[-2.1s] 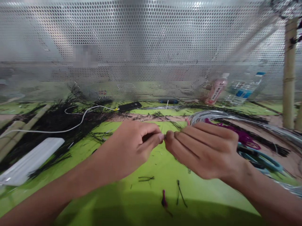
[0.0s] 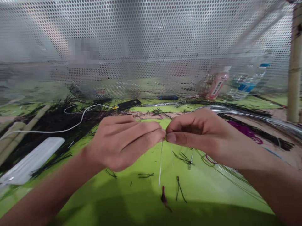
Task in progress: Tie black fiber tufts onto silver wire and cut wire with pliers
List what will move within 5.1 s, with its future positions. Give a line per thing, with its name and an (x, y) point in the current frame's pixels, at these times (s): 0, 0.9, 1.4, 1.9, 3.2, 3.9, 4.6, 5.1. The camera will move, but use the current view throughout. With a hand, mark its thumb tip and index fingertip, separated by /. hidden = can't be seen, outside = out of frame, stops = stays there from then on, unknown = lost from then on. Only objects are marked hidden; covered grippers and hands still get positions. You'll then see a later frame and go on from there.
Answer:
silver wire with black fiber tuft: (165, 137) (159, 137) (162, 131) (158, 135) (160, 132) (158, 134) (161, 132) (158, 137)
left hand: (155, 139)/(166, 137) (159, 138)/(155, 142) (154, 128)/(164, 125) (156, 135)/(154, 143) (157, 132)/(158, 130) (159, 133)/(165, 129) (154, 134)/(156, 132) (157, 138)/(153, 147)
right hand: (162, 142)/(169, 148) (164, 138)/(161, 147) (167, 133)/(171, 144) (163, 136)/(164, 146) (162, 135)/(166, 143) (162, 137)/(162, 145) (164, 136)/(169, 145) (164, 137)/(165, 146)

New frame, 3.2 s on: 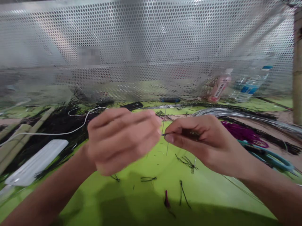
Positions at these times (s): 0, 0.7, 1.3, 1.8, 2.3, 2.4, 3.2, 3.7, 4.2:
left hand: (161, 135)/(161, 133) (162, 136)/(168, 132) (158, 137)/(159, 135) (161, 141)/(156, 150) unknown
right hand: (166, 138)/(169, 146) (165, 140)/(165, 148) (167, 138)/(173, 148) (167, 140)/(168, 148) (170, 135)/(178, 144) (170, 135)/(179, 144) (174, 135)/(179, 145) (170, 138)/(170, 146) (167, 136)/(174, 145)

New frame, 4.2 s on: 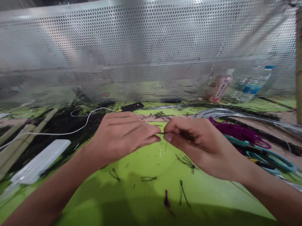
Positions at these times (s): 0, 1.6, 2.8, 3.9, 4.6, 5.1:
left hand: (157, 137)/(157, 136) (159, 130)/(162, 125) (156, 134)/(163, 135) (157, 134)/(162, 140) (157, 136)/(155, 146) (161, 141)/(161, 133)
right hand: (166, 136)/(173, 145) (168, 133)/(173, 143) (163, 138)/(172, 145) (163, 139)/(174, 146) (163, 140)/(169, 151) (162, 139)/(178, 149)

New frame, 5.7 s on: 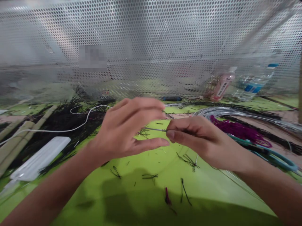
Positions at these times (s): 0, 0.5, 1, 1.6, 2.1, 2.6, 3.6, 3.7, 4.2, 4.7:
silver wire with black fiber tuft: (163, 131) (167, 130) (160, 133) (165, 132) (162, 133) (161, 137) (165, 149) (164, 144) (169, 146) (168, 143)
left hand: (167, 138)/(168, 128) (158, 125)/(164, 128) (158, 133)/(157, 140) (159, 136)/(163, 133) (161, 137)/(156, 142) (161, 140)/(158, 153) (167, 150)/(161, 161) (166, 147)/(161, 157) (163, 147)/(156, 162) (167, 144)/(154, 160)
right hand: (164, 136)/(178, 148) (168, 133)/(180, 146) (162, 138)/(169, 150) (163, 137)/(178, 148) (166, 138)/(175, 149) (167, 143)/(168, 145) (175, 147)/(177, 155) (172, 143)/(175, 150) (174, 158)/(171, 171) (169, 148)/(163, 151)

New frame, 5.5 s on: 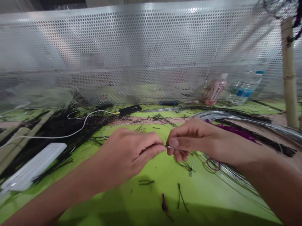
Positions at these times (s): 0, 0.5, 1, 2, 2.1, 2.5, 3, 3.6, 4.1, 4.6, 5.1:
silver wire with black fiber tuft: (167, 147) (166, 148) (166, 142) (161, 138) (161, 137) (167, 146) (165, 150) (163, 143) (160, 140) (158, 139) (161, 139)
left hand: (165, 147)/(158, 151) (163, 147)/(144, 161) (162, 142)/(153, 154) (158, 137)/(143, 156) (158, 137)/(147, 153) (164, 145)/(159, 152) (162, 147)/(146, 161) (159, 143)/(143, 158) (155, 141)/(155, 145) (157, 139)/(144, 154) (158, 140)/(153, 148)
right hand: (167, 147)/(172, 159) (166, 149)/(174, 157) (165, 148)/(168, 158) (172, 144)/(164, 147) (171, 138)/(165, 141) (167, 150)/(169, 159) (164, 158)/(170, 165) (165, 148)/(169, 152) (160, 145)/(158, 147) (162, 140)/(159, 141) (169, 136)/(166, 147)

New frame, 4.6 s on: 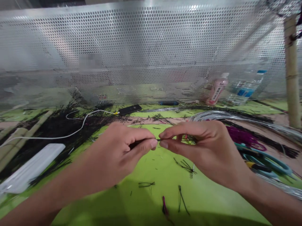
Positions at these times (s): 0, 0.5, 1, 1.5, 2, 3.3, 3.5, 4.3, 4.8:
silver wire with black fiber tuft: (159, 141) (161, 141) (164, 150) (163, 144) (163, 150) (166, 149) stops
left hand: (157, 141)/(144, 157) (158, 142)/(153, 151) (160, 152)/(148, 162) (161, 147)/(148, 158) (160, 152)/(161, 154) (165, 150)/(158, 160) (164, 150)/(153, 162) (163, 150)/(158, 155) (162, 153)/(149, 164)
right hand: (162, 142)/(159, 144) (170, 138)/(167, 150) (164, 163)/(176, 169) (165, 146)/(172, 155) (166, 164)/(165, 166) (167, 149)/(179, 166) (164, 159)/(172, 164) (163, 149)/(171, 162) (164, 155)/(167, 156)

